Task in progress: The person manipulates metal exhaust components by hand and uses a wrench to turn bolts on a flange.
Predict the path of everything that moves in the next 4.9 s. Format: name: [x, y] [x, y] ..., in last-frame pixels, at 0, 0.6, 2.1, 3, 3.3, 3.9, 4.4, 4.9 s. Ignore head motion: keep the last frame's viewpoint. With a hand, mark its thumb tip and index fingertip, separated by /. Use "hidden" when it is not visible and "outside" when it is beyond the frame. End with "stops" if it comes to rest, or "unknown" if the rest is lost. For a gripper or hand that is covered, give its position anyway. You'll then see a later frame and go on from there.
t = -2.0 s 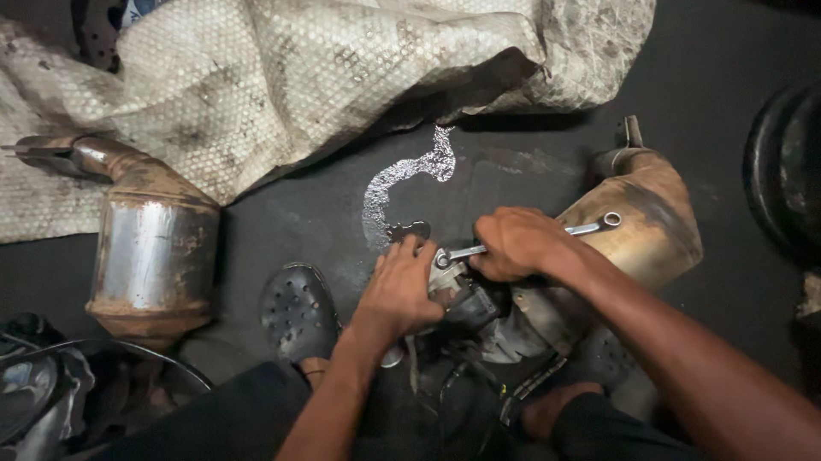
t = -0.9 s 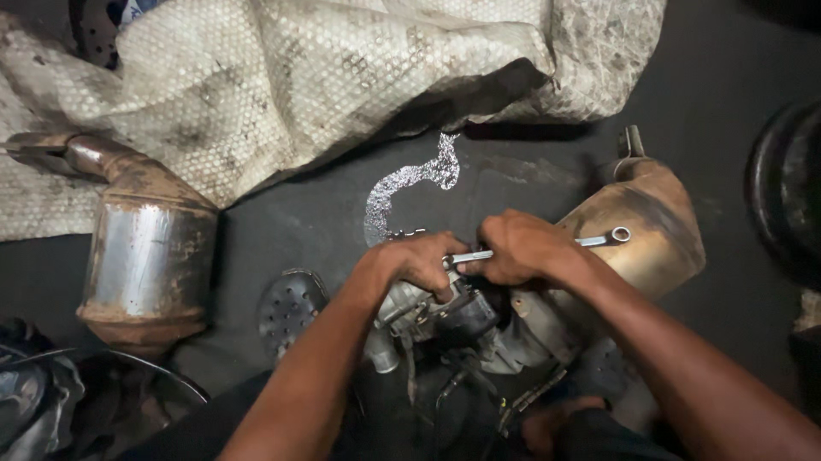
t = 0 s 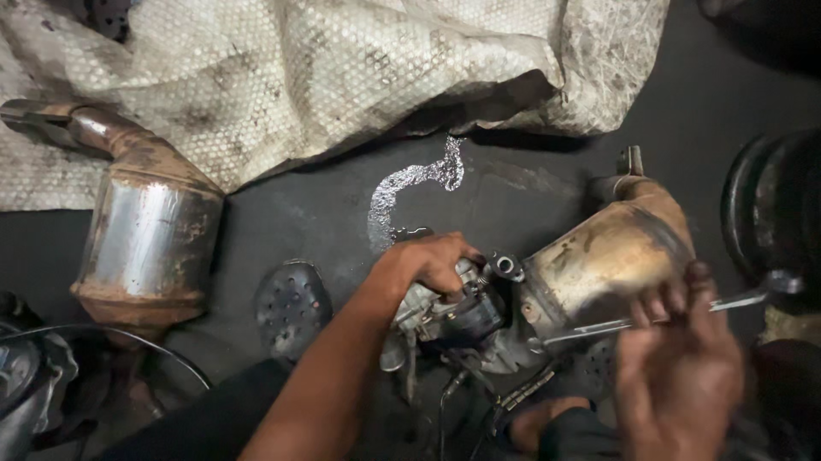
silver combination wrench: [661, 316] [595, 348] [546, 330] [526, 344] [510, 284] [543, 316] [553, 330] [563, 347]
turbocharger and catalytic converter assembly: [545, 291] [545, 291] [545, 290] [547, 294] [542, 289] [547, 286] [544, 301] [544, 327]
left hand: [452, 298]/[483, 263] [450, 294]/[481, 267] [455, 294]/[484, 260] [458, 305]/[486, 262] [452, 300]/[483, 269] [453, 302]/[482, 261] [497, 292]/[497, 262] [486, 287]/[482, 259]
right hand: [718, 303]/[691, 277] [587, 355]/[607, 344] [544, 347]/[553, 341] [522, 352]/[525, 342] [516, 299]/[513, 285] [558, 331]/[551, 315] [559, 338]/[549, 327] [571, 354]/[568, 344]

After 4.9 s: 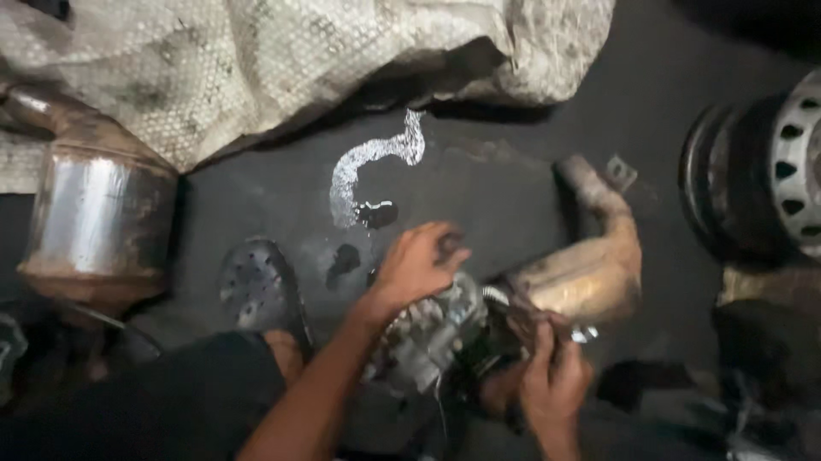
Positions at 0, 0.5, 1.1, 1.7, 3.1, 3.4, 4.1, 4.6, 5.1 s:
silver combination wrench: [539, 316] [530, 318] [453, 240] [562, 294] [513, 310] [482, 249] [484, 225] [506, 312] [469, 221]
turbocharger and catalytic converter assembly: [520, 297] [527, 299] [532, 282] [533, 292] [518, 268] [529, 263] [523, 264] [516, 266] [534, 266]
left hand: [462, 260]/[459, 233] [461, 339]/[455, 262] [454, 322]/[447, 259] [457, 319]/[457, 257] [429, 286]/[434, 229] stops
right hand: [546, 322]/[545, 314] [522, 329]/[518, 309] [439, 230]/[461, 238] [567, 282]/[544, 284] [507, 307]/[498, 290] [469, 243]/[492, 258] [470, 209]/[484, 216] [511, 318]/[502, 295] [457, 213]/[477, 229]

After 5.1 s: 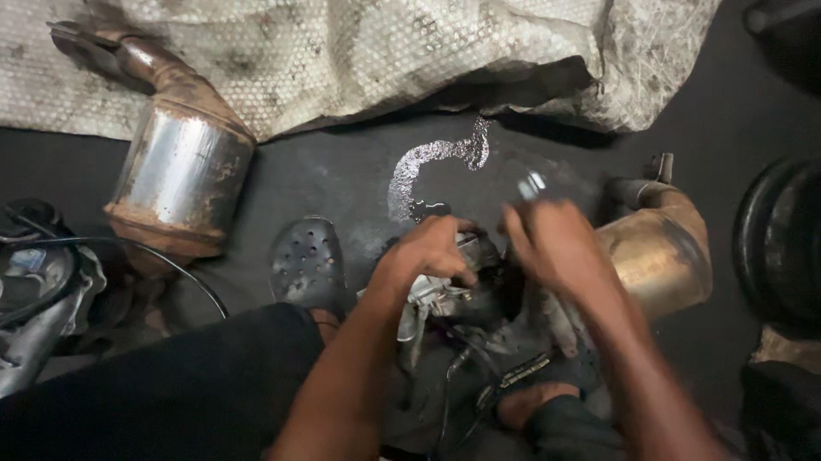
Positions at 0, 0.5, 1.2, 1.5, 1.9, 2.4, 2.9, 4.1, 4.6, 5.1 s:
silver combination wrench: [522, 228] [495, 199] [535, 238] [541, 325] [527, 228] [497, 196] [513, 210] [545, 282] [494, 202] [498, 177]
left hand: [467, 285]/[476, 234] [469, 283]/[468, 233] [468, 284]/[479, 237] [469, 287]/[479, 237] [468, 286]/[477, 234] [471, 283]/[471, 230] [468, 281]/[476, 233] [473, 282]/[484, 234] [473, 283]/[461, 242] [470, 277]/[464, 245]
right hand: [513, 218]/[527, 237] [479, 174]/[500, 175] [530, 239]/[540, 247] [548, 342]/[549, 319] [519, 218]/[531, 232] [487, 161]/[511, 174] [501, 180]/[518, 199] [531, 269]/[538, 278] [489, 181]/[504, 181] [487, 167]/[503, 184]

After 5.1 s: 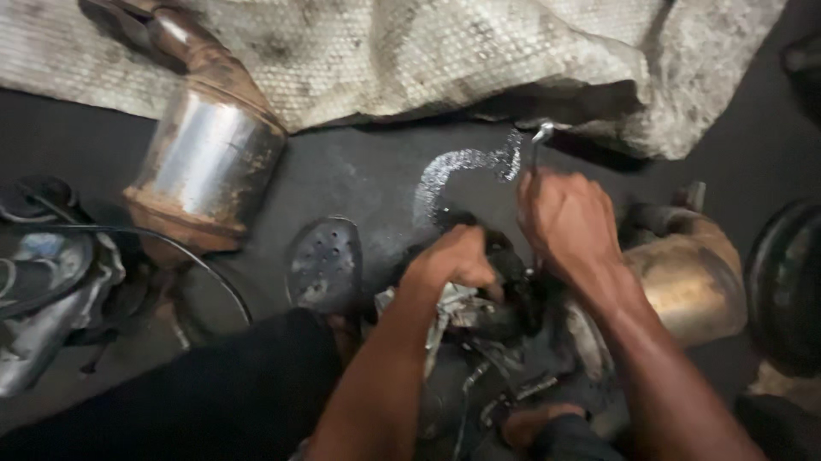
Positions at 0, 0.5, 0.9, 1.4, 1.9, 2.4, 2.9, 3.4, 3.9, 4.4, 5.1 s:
silver combination wrench: [535, 200] [580, 337] [575, 306] [521, 211] [565, 264] [522, 215] [557, 203] [573, 340] [525, 216] [531, 210] [576, 344]
left hand: [491, 296]/[483, 261] [491, 299]/[502, 248] [492, 298]/[503, 247] [491, 299]/[487, 249] [489, 298]/[500, 248] [493, 303]/[489, 245] [491, 300]/[500, 249] [489, 301]/[501, 250] [489, 300]/[493, 248] [489, 303]/[478, 260] [486, 300]/[497, 251]
right hand: [527, 189]/[538, 206] [586, 344]/[578, 322] [568, 305]/[569, 295] [518, 198]/[530, 211] [563, 259]/[562, 268] [512, 191]/[524, 211] [549, 181]/[557, 205] [581, 340]/[575, 322] [514, 192]/[535, 220] [524, 182]/[540, 208] [586, 353]/[573, 334]

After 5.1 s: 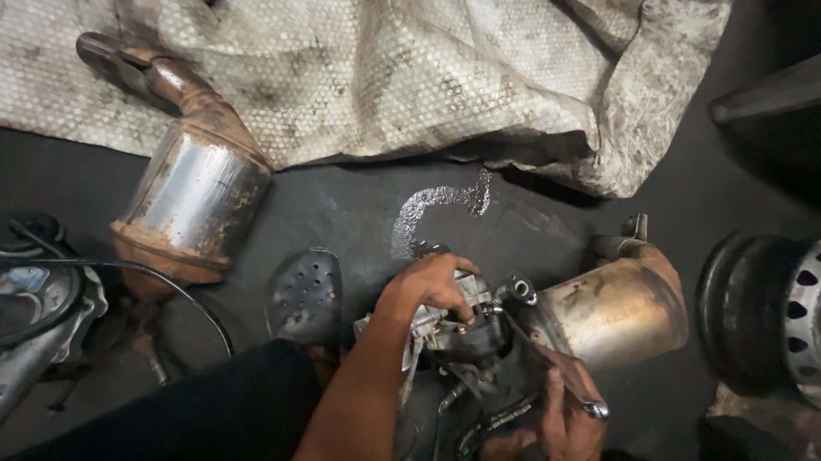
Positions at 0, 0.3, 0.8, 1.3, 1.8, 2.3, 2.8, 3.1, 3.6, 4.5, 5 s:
silver combination wrench: [546, 359] [545, 340] [489, 241] [541, 293] [540, 356] [501, 244] [516, 243] [505, 248] [519, 249] [526, 308] [504, 236]
right hand: [555, 367]/[544, 349] [556, 343]/[549, 340] [474, 217]/[492, 229] [547, 286]/[551, 292] [546, 360]/[544, 347] [491, 223]/[504, 235] [506, 228]/[514, 239] [496, 213]/[508, 230] [523, 223]/[528, 241] [519, 306]/[525, 299] [494, 209]/[506, 231]

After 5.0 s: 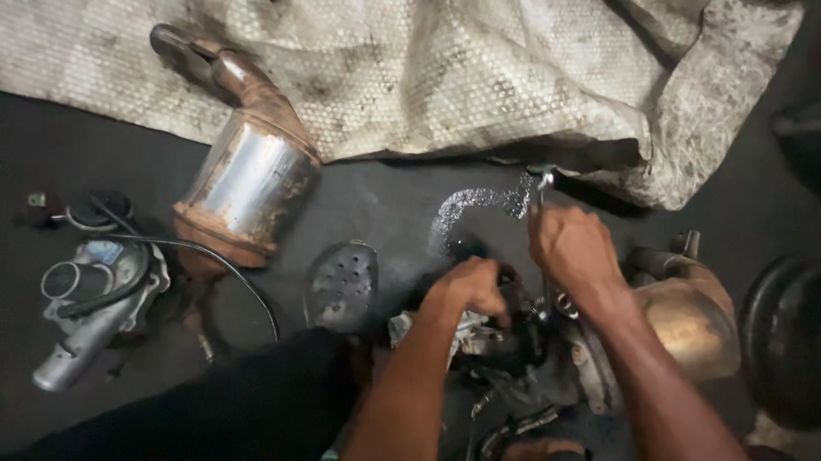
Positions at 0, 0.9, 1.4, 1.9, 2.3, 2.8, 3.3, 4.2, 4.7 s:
silver combination wrench: [543, 239] [574, 340] [565, 361] [536, 252] [573, 305] [573, 322] [569, 375] [561, 271] [558, 345]
turbocharger and catalytic converter assembly: [600, 336] [587, 327] [583, 327] [591, 330] [587, 330] [585, 330] [588, 330] [587, 333] [581, 327]
left hand: [499, 322]/[501, 282] [491, 321]/[504, 274] [491, 320]/[502, 273] [488, 310]/[486, 279] [492, 323]/[503, 275] stops
right hand: [535, 212]/[544, 235] [581, 359]/[582, 341] [576, 373]/[569, 352] [532, 229]/[540, 231] [583, 303]/[584, 309] [583, 333]/[579, 328] [579, 389]/[571, 365] [562, 266]/[568, 268] [565, 363]/[562, 339]

